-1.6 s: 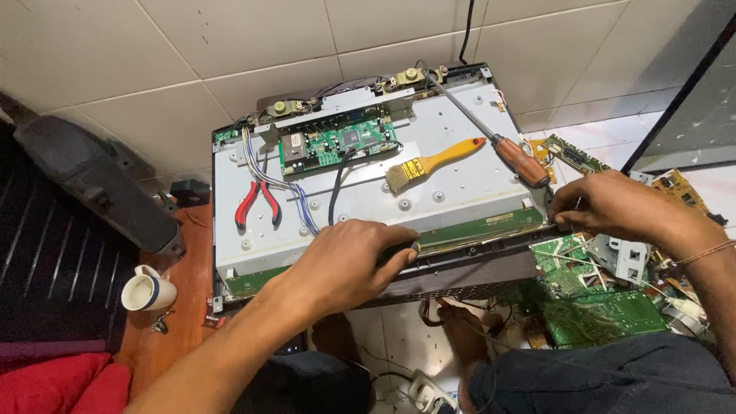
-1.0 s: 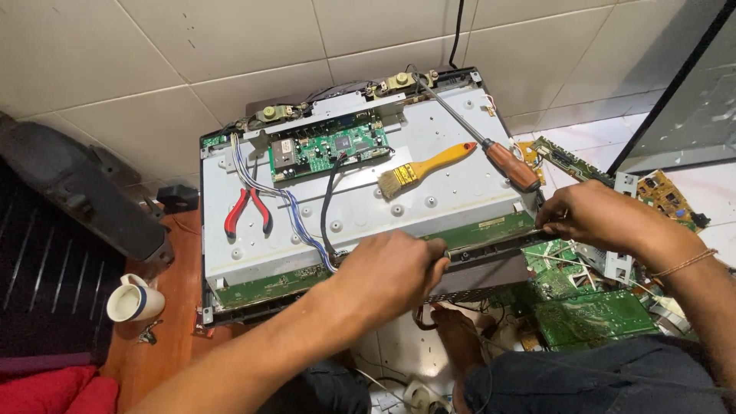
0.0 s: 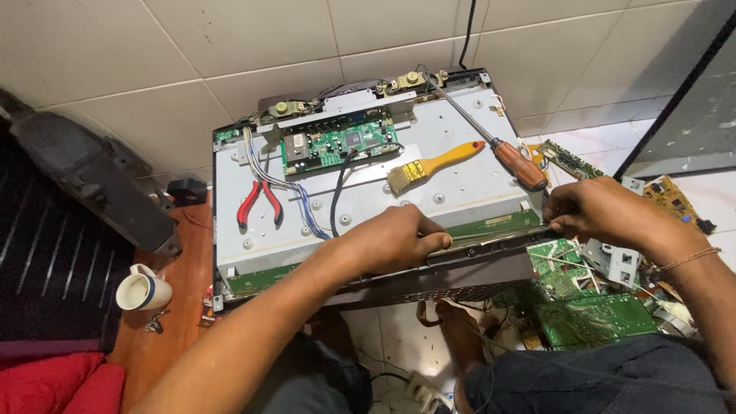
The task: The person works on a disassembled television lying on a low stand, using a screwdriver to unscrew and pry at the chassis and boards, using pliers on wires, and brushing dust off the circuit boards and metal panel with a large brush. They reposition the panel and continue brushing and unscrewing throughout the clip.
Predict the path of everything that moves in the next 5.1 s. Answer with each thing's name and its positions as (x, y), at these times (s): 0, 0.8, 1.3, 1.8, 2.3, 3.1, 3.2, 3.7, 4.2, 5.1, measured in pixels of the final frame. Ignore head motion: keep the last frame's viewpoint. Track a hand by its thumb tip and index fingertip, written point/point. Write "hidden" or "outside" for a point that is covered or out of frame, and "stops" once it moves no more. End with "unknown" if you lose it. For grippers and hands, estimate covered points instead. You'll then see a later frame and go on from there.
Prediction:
black and yellow screwdriver: (469, 240) (446, 240) (456, 248) (463, 251) (430, 251) (386, 251) (370, 255) (308, 265) (276, 177) (345, 153)
left hand: (449, 240)/(443, 244) (417, 247)/(418, 239) (436, 259)/(434, 255) (445, 260)/(441, 264) (391, 261)/(379, 270) (339, 266)/(342, 246) (325, 270)/(330, 250) (259, 277)/(271, 266) (231, 217)/(246, 204) (339, 197)/(331, 190)
right hand: (554, 228)/(551, 228) (555, 233)/(541, 233) (553, 234)/(551, 238) (550, 237)/(541, 233) (546, 236)/(547, 234) (505, 249)/(496, 247) (500, 257)/(487, 250) (495, 247)/(480, 244) (513, 232)/(503, 237) (444, 162)/(433, 160)

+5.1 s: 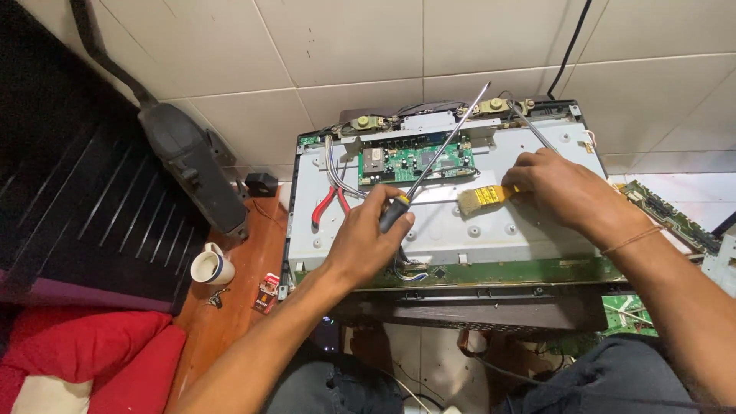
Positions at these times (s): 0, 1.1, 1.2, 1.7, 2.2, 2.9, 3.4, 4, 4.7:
black and yellow screwdriver: (423, 175) (454, 244) (457, 244) (452, 239) (456, 240) (458, 241) (455, 252) (455, 258) (455, 263)
yellow paintbrush: (504, 193) (555, 171) stops
left hand: (411, 216)/(403, 207) (439, 259)/(438, 245) (444, 260)/(441, 246) (436, 253)/(433, 246) (439, 252)/(441, 247) (438, 264)/(443, 242) (440, 266)/(441, 259) (438, 273)/(439, 263) (440, 276)/(441, 272)
right hand: (519, 194)/(506, 189) (548, 184)/(541, 178) (547, 185)/(537, 179) (544, 188)/(536, 184) (540, 191)/(537, 187) (536, 190)/(534, 186) (536, 190)/(531, 180) (538, 188)/(536, 176) (536, 191)/(538, 185)

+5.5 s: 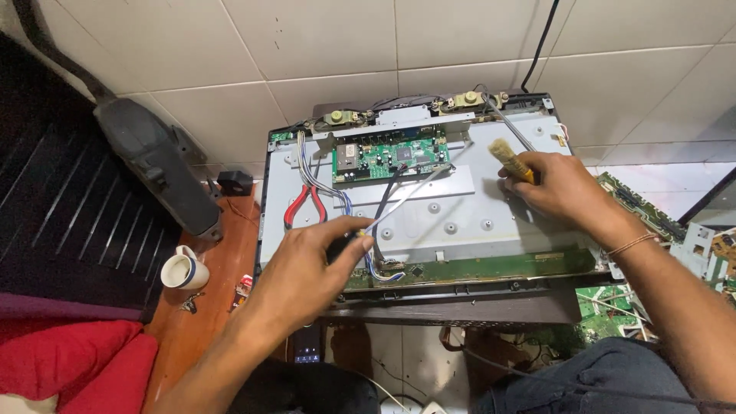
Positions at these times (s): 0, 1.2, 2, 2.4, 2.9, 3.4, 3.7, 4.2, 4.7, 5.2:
red-handled pliers: (306, 197) (306, 197) (306, 197) (306, 197) (306, 197) (306, 197) (306, 198) (272, 221) (422, 245) (450, 224)
left hand: (369, 238)/(371, 221) (361, 243)/(365, 230) (365, 235)/(365, 230) (366, 243)/(370, 232) (374, 238)/(371, 222) (277, 178)/(288, 165) (322, 196)/(296, 191) (280, 229)/(257, 224) (418, 260)/(412, 240) (436, 234)/(433, 220)
right hand: (506, 182)/(512, 184) (506, 236)/(491, 224) (503, 223)/(505, 219) (496, 225)/(491, 221) (498, 229)/(493, 222) (495, 225)/(493, 223) (492, 227)/(492, 222) (495, 221)/(491, 221) (501, 220)/(500, 221) (502, 220)/(501, 222)

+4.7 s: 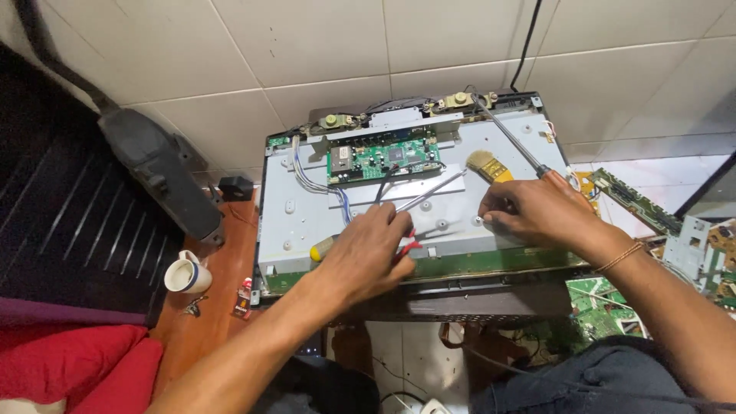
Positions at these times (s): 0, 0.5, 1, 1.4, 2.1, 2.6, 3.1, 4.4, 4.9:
black and yellow screwdriver: (400, 209) (400, 209) (400, 209) (400, 209) (400, 209) (400, 209) (400, 209) (377, 222) (354, 195)
red-handled pliers: (409, 241) (440, 221) (442, 224) (445, 233) (452, 237) (425, 229) (291, 202) (268, 211) (268, 211)
left hand: (408, 256)/(401, 237) (426, 232)/(423, 218) (432, 232)/(426, 220) (450, 245)/(428, 235) (459, 241)/(441, 259) (428, 246)/(407, 244) (298, 210)/(283, 213) (368, 250)/(345, 232) (322, 212)/(320, 237)
right hand: (487, 215)/(487, 217) (487, 215)/(487, 217) (492, 213)/(487, 205) (489, 215)/(484, 205) (488, 215)/(485, 206) (489, 217)/(484, 207) (481, 225)/(477, 210) (472, 226)/(471, 214) (469, 223)/(462, 208)

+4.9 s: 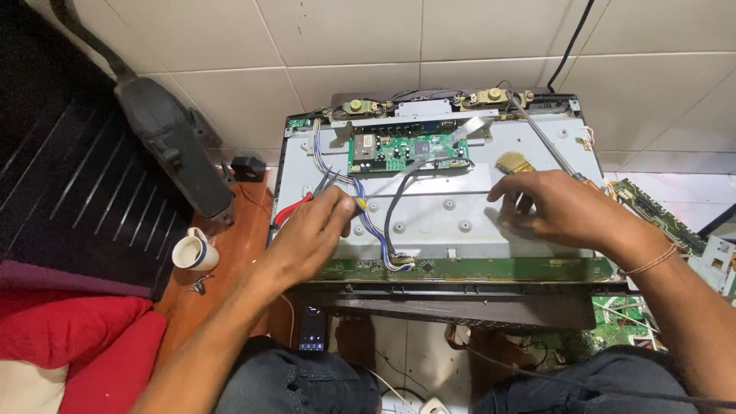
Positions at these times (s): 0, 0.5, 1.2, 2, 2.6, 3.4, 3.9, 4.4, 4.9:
black and yellow screwdriver: (389, 185) (349, 161) (358, 176) (409, 209) (434, 196) (434, 197) (441, 202) (436, 211) (415, 210)
left hand: (349, 200)/(344, 225) (336, 183)/(330, 202) (344, 199)/(334, 206) (391, 236)/(390, 225) (415, 224)/(409, 216) (415, 225)/(409, 220) (427, 233)/(416, 235) (416, 249)/(397, 253) (381, 242)/(371, 251)
right hand: (500, 224)/(492, 207) (495, 140)/(490, 138) (501, 124)/(490, 102) (502, 133)/(498, 118) (504, 134)/(490, 129) (506, 138)/(494, 132) (506, 141)/(495, 133) stops

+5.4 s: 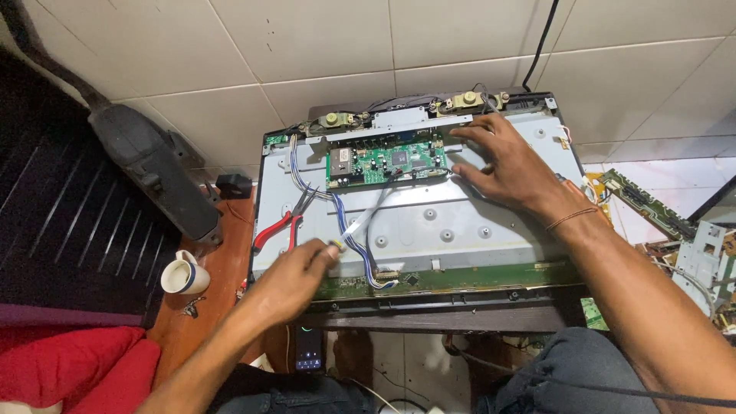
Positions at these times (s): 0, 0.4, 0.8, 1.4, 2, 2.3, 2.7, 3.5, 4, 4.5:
black and yellow screwdriver: (357, 227) (352, 225) (350, 224) (358, 220) (361, 219) (363, 221) (354, 223) (374, 212) (376, 215) (366, 223)
left hand: (332, 254)/(334, 270) (331, 247)/(330, 265) (331, 244)/(332, 260) (344, 240)/(337, 254) (343, 240)/(337, 248) (346, 242)/(340, 251) (340, 244)/(334, 254) (376, 225)/(368, 237) (378, 241)/(369, 242) (352, 243)/(347, 247)
right hand: (457, 169)/(450, 134) (441, 179)/(449, 106) (434, 171)/(440, 119) (432, 168)/(440, 122) (430, 167)/(439, 121) (430, 167)/(438, 120) (431, 170)/(438, 122) (432, 171)/(436, 118) (440, 174)/(434, 116) (442, 173)/(434, 114)

